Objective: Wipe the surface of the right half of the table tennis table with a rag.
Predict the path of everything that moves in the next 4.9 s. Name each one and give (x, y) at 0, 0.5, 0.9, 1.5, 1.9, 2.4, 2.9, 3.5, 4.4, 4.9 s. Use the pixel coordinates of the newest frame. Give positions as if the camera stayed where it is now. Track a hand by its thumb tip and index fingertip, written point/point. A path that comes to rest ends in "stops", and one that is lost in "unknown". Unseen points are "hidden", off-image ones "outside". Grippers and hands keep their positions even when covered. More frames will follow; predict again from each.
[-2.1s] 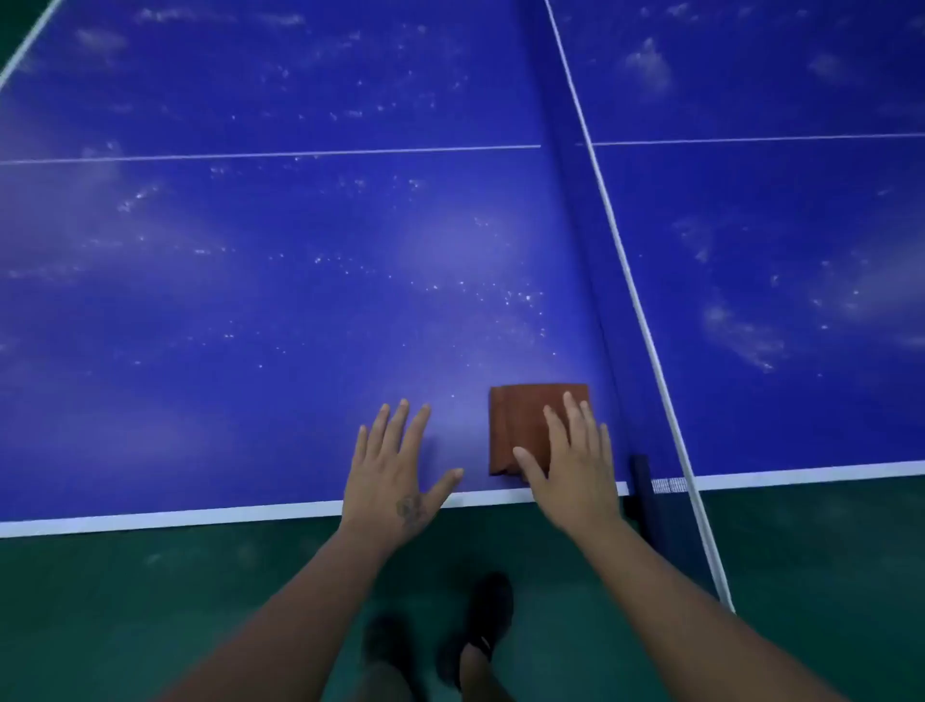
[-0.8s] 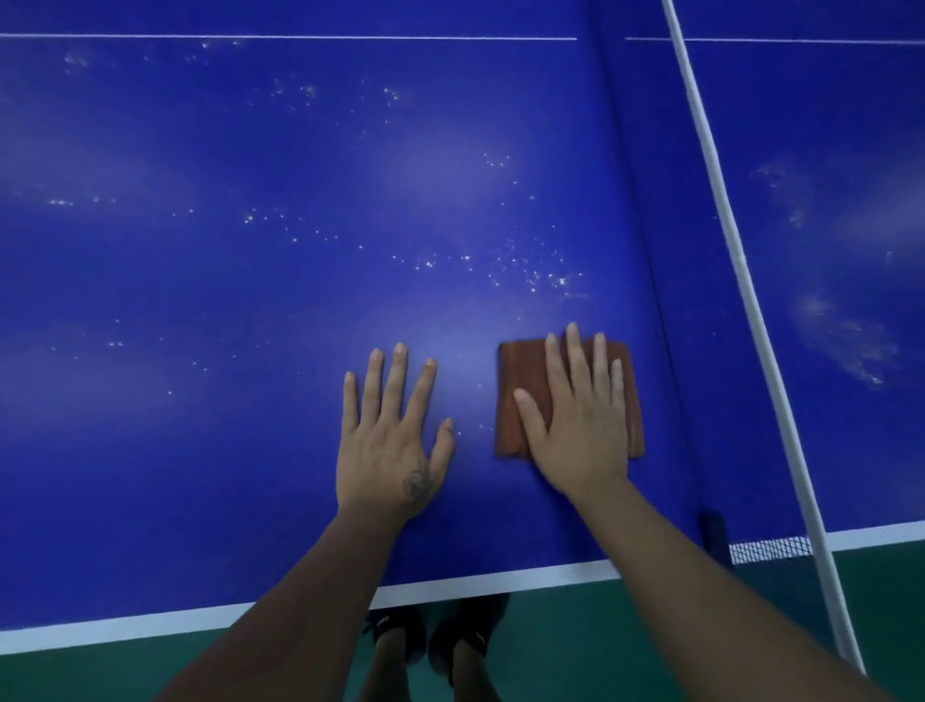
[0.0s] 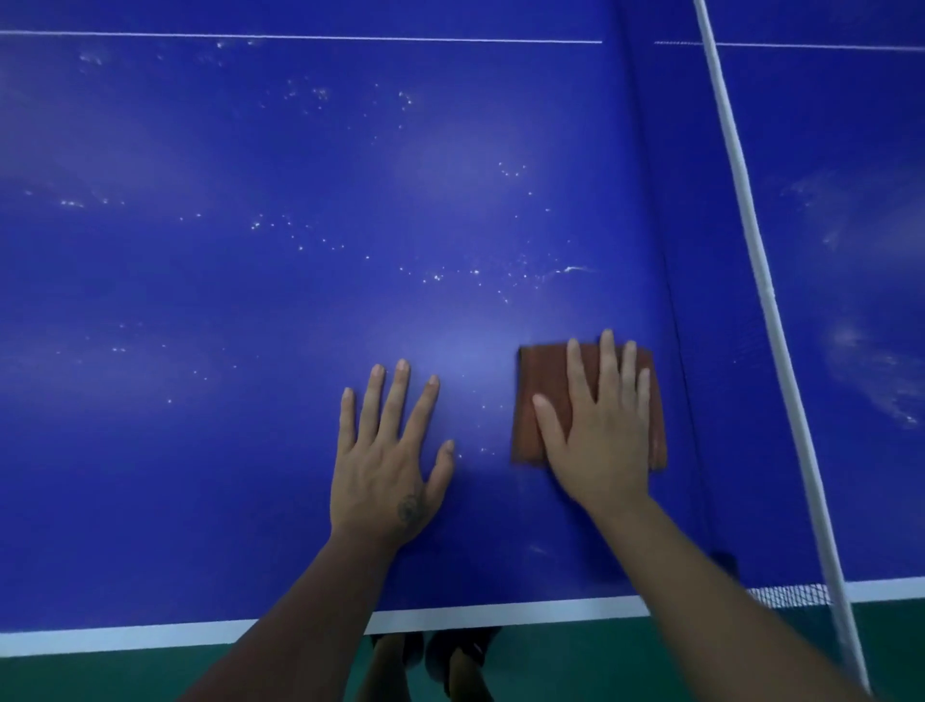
folded brown rag: (588, 405) (592, 316) (601, 411) (576, 329) (583, 242) (586, 301) (539, 138) (567, 105) (493, 51) (500, 71)
left hand: (442, 441)/(422, 379) (444, 441)/(423, 378) (443, 441)/(422, 379) (415, 306)/(378, 259) (417, 308)/(381, 259) (416, 307)/(382, 260) (417, 309)/(384, 263) (419, 313)/(387, 264) stops
right hand: (547, 397)/(581, 347) (558, 302)/(586, 261) (564, 394)/(604, 351) (539, 321)/(578, 275) (546, 230)/(580, 191) (560, 288)/(582, 253) (509, 124)/(530, 93) (539, 85)/(570, 57) (464, 35)/outside (472, 76)/(484, 28)

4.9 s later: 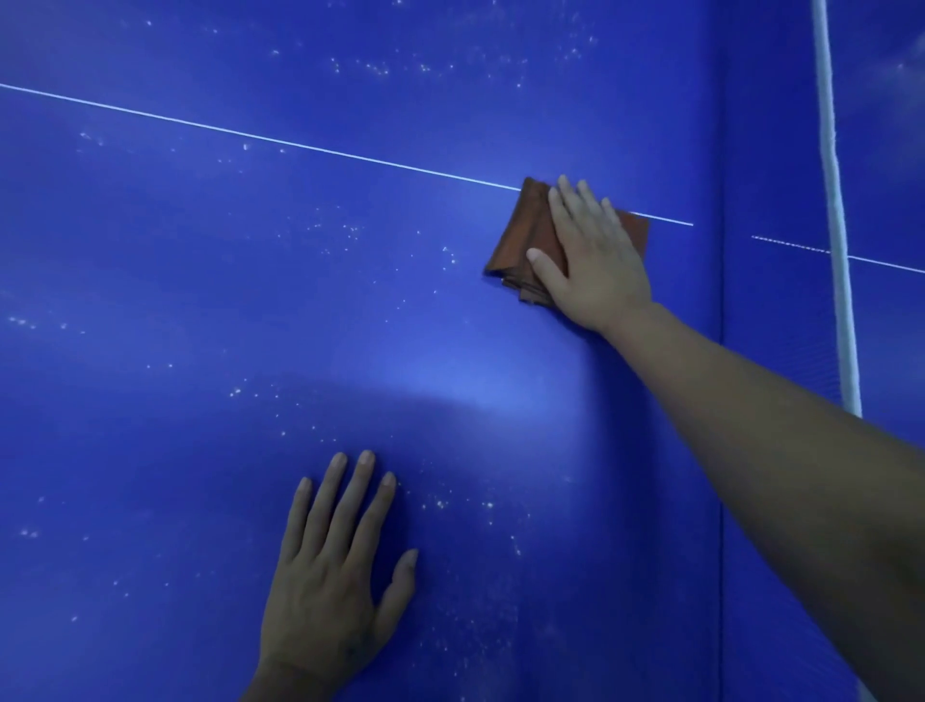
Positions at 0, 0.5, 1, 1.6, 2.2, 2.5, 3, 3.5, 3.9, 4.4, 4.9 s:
folded brown rag: (568, 248) (574, 257) (527, 404) (507, 483) (505, 486) (522, 431) (493, 584) (501, 434) (483, 496) (461, 610) (530, 491)
left hand: (406, 548)/(383, 476) (406, 547)/(382, 475) (404, 546)/(382, 476) (403, 546)/(381, 475) (342, 644)/(296, 566) (344, 645)/(299, 564) (342, 643)/(299, 565) (343, 644)/(298, 567) (315, 657)/(280, 581) (297, 693)/(250, 611) (298, 689)/(251, 609)
right hand: (534, 250)/(560, 192) (545, 256)/(570, 200) (495, 411)/(508, 341) (477, 484)/(501, 412) (483, 477)/(495, 416) (500, 423)/(506, 365) (464, 576)/(484, 502) (475, 431)/(505, 373) (453, 492)/(453, 428) (420, 617)/(450, 531) (494, 493)/(532, 425)

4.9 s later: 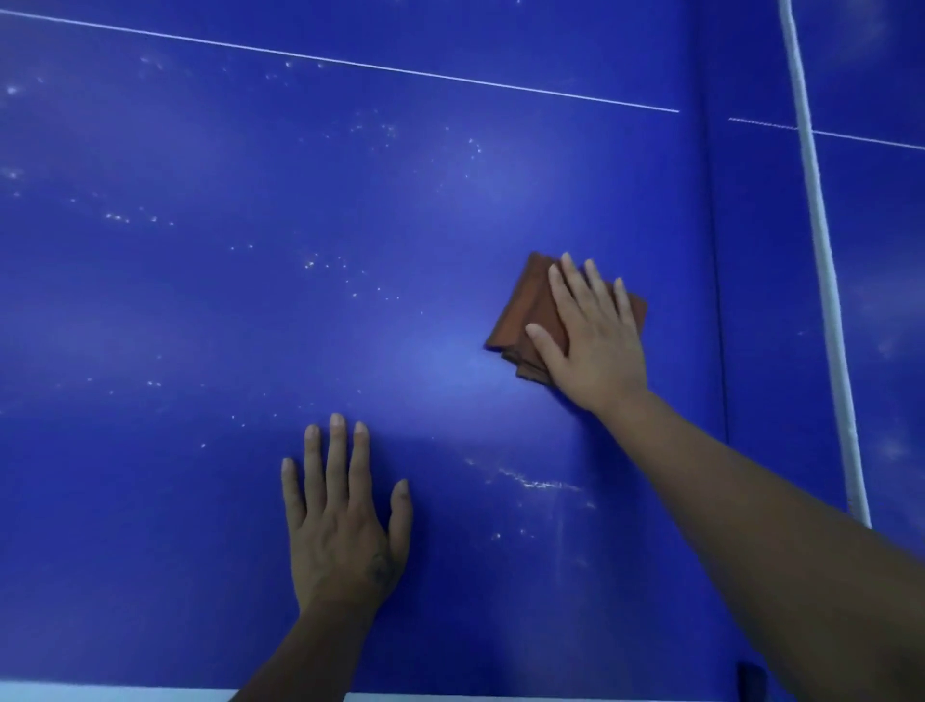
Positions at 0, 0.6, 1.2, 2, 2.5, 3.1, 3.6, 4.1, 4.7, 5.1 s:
folded brown rag: (565, 323) (592, 335) (585, 432) (543, 388) (543, 551) (572, 593) (561, 474) (585, 501) outside (617, 523)
left hand: (394, 485)/(348, 429) (394, 483)/(347, 429) (397, 484)/(348, 429) (394, 483)/(348, 429) (394, 492)/(342, 437) (383, 565)/(328, 508) stops
right hand: (537, 324)/(561, 272) (565, 337)/(585, 283) (558, 428)/(591, 376) (509, 396)/(526, 333) (506, 565)/(510, 486) (543, 590)/(558, 522) (531, 476)/(549, 414) (560, 499)/(562, 437) outside/(495, 655) (589, 513)/(622, 462)

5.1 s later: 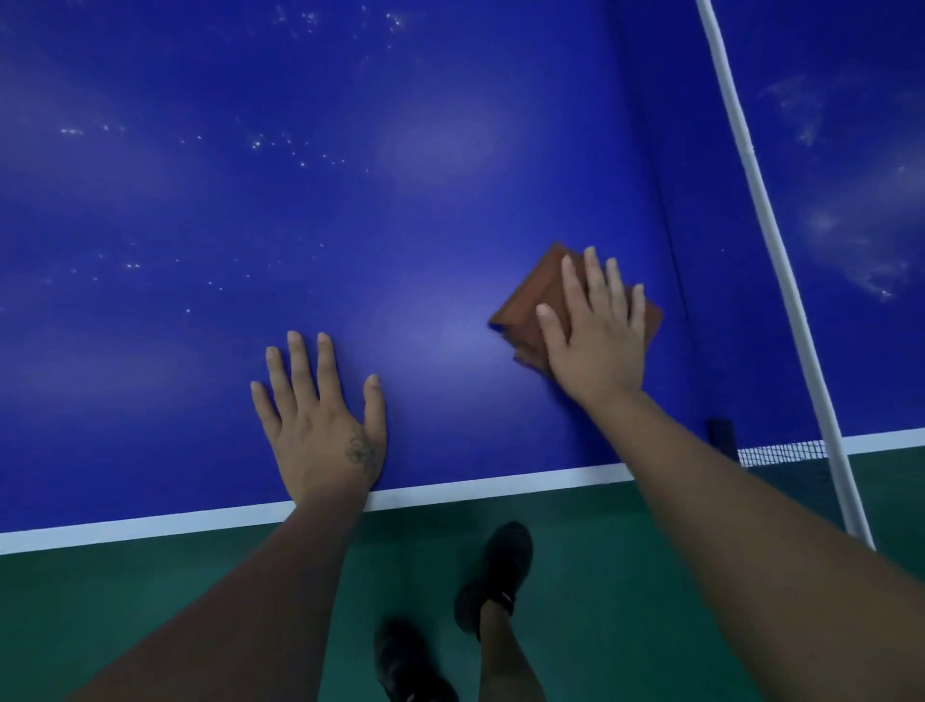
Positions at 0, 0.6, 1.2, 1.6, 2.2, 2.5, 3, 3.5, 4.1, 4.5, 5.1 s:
folded brown rag: (575, 317) (572, 342) (504, 402) (523, 257) (534, 163) (546, 107) (488, 9) (482, 6) (363, 15) (494, 11) (394, 4)
left hand: (367, 378)/(310, 339) (364, 379)/(309, 338) (364, 378)/(310, 338) (366, 383)/(312, 342) (386, 239)/(358, 187) (417, 213)/(373, 162) (420, 224)/(373, 170) (420, 214)/(374, 164) (258, 48)/(199, 32) (255, 49)/(197, 29) (205, 37)/(156, 12)
right hand: (547, 309)/(571, 264) (550, 339)/(554, 290) (480, 426)/(456, 364) (496, 248)/(522, 207) (512, 175)/(537, 131) (512, 97)/(558, 67) outside outside (329, 18)/outside outside outside

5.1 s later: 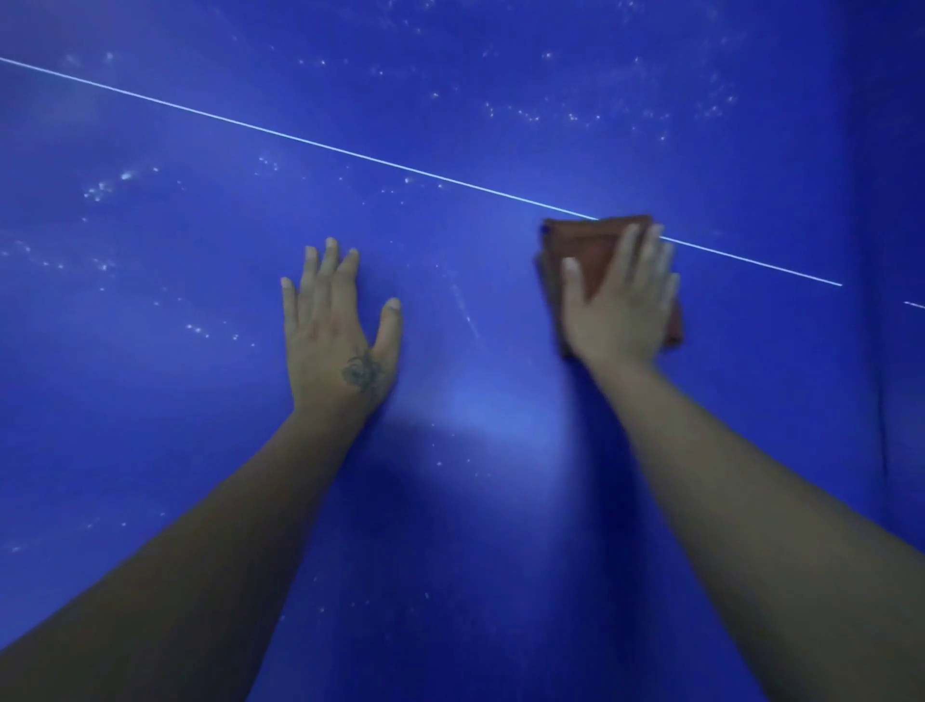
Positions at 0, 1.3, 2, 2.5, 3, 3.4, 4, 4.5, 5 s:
folded brown rag: (608, 285) (459, 193) (381, 284) (480, 226) (417, 427) (536, 282) (531, 322) (508, 518) (565, 446)
left hand: (386, 297)/(342, 249) (277, 374)/(235, 322) (267, 377)/(236, 324) (264, 379)/(238, 324) (266, 378)/(237, 323) (267, 377)/(236, 324) (269, 380)/(233, 326) (269, 389)/(235, 334) (236, 595)/(198, 512)
right hand: (574, 264)/(641, 229) (412, 180)/(463, 141) (353, 312)/(348, 244) (445, 230)/(458, 175) (388, 462)/(380, 373) (505, 291)/(518, 232) (518, 337)/(506, 273) (484, 526)/(492, 449) (540, 445)/(562, 387)

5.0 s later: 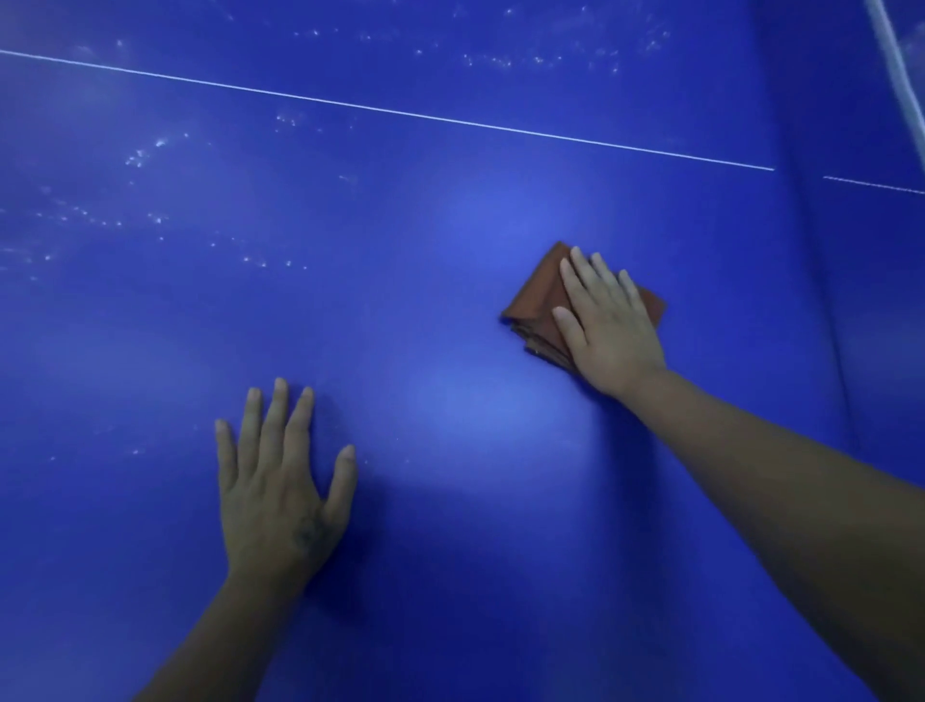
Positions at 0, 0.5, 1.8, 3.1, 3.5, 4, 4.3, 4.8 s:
folded brown rag: (581, 310) (561, 426) (436, 429) (367, 376) (368, 467) (362, 571) (413, 485) (416, 637)
left hand: (341, 448)/(294, 394) (326, 502)/(280, 440) (321, 497)/(284, 436) (243, 533)/(200, 469) (237, 534)/(202, 469) stops
right hand: (562, 309)/(570, 267) (526, 432)/(551, 365) (400, 441)/(418, 370) (320, 396)/(364, 323) (333, 487)/(336, 402) (322, 606)/(326, 502) (381, 499)/(384, 416) (376, 664)/(379, 562)

